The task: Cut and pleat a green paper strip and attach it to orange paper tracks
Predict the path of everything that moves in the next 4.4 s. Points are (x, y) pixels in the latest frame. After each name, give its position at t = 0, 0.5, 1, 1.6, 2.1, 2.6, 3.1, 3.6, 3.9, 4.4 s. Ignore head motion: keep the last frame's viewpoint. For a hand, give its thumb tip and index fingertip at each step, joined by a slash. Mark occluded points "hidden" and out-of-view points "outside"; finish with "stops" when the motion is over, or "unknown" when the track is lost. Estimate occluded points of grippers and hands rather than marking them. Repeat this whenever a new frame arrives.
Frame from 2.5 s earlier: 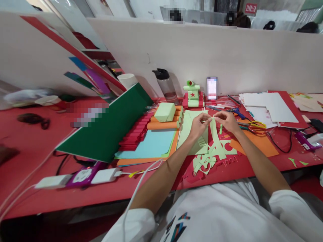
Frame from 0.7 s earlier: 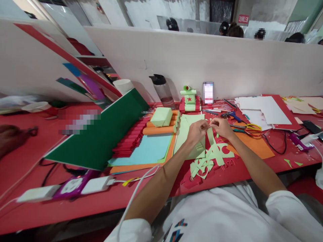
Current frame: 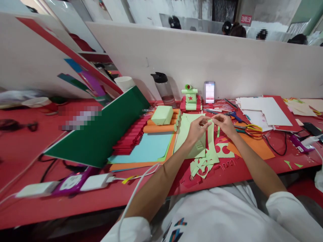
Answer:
left hand: (212, 122)/(211, 120) (211, 121)/(210, 122) (211, 121)/(209, 121) (211, 121)/(209, 123) (212, 123)/(210, 125) (211, 121)/(209, 124) (211, 122)/(209, 122) (211, 122)/(210, 123) (212, 123)/(210, 124) (211, 125)/(210, 127)

